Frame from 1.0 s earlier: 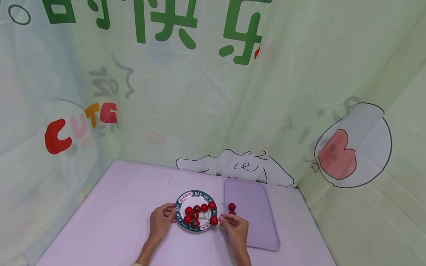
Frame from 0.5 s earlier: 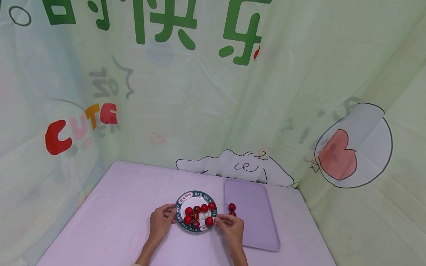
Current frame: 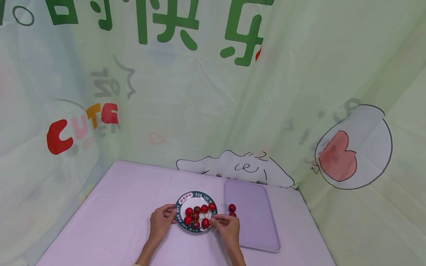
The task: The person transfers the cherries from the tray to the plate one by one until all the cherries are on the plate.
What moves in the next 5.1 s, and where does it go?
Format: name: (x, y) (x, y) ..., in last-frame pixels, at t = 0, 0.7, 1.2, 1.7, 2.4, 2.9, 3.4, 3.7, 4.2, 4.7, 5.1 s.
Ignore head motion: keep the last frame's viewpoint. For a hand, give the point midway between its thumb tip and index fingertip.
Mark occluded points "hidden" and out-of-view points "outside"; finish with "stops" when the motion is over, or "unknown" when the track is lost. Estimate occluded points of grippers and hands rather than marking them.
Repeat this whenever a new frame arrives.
right hand: (222, 217) (219, 217) (219, 216) (222, 214) (238, 210) (243, 210) (243, 215) (242, 218) (242, 221) stops

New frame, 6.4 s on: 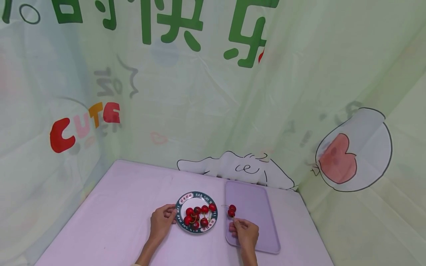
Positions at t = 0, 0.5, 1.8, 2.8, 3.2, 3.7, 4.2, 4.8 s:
dark red cherry: (231, 213) (231, 213) (226, 209) (218, 204) (215, 203) (213, 203) (209, 201) (204, 201)
right hand: (244, 218) (244, 218) (240, 214) (234, 208) (231, 207) (228, 207) (224, 206) (220, 203)

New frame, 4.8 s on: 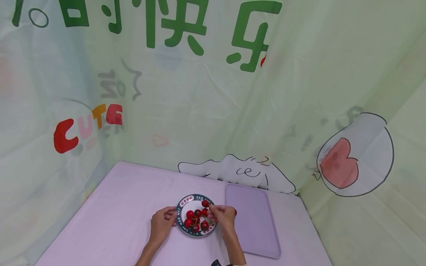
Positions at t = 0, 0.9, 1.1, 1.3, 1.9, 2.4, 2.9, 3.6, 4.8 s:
right hand: (221, 206) (214, 206) (214, 206) (213, 206) (212, 207) (217, 206) (232, 200) (235, 204) (231, 207)

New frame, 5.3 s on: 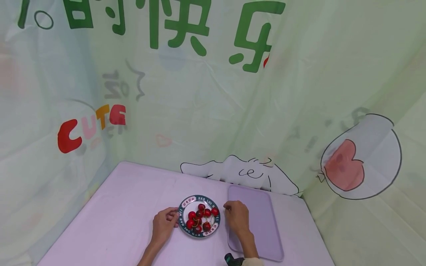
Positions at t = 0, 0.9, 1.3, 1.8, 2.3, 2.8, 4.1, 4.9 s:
dark red cherry: hidden (235, 217) (233, 219) (231, 220) (228, 219) (226, 218) (219, 219) (217, 218)
right hand: (235, 208) (250, 206) (252, 209) (250, 212) (248, 212) (245, 212) (238, 213) (237, 212)

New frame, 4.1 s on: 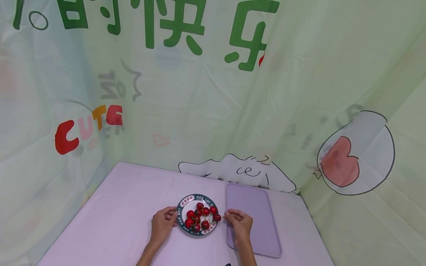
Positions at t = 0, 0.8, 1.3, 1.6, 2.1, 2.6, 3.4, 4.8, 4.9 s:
dark red cherry: (218, 217) (215, 216) (213, 214) (212, 215) (211, 214) (207, 213) (204, 210) (200, 207) (200, 207)
right hand: (236, 211) (235, 210) (233, 208) (232, 208) (231, 207) (227, 205) (225, 202) (217, 198) (217, 197)

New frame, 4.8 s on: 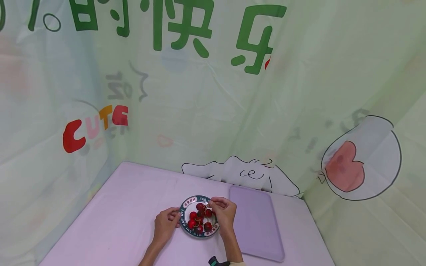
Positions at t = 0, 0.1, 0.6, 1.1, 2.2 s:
right hand: (221, 199) (220, 199) (218, 198) (215, 200) (210, 202)

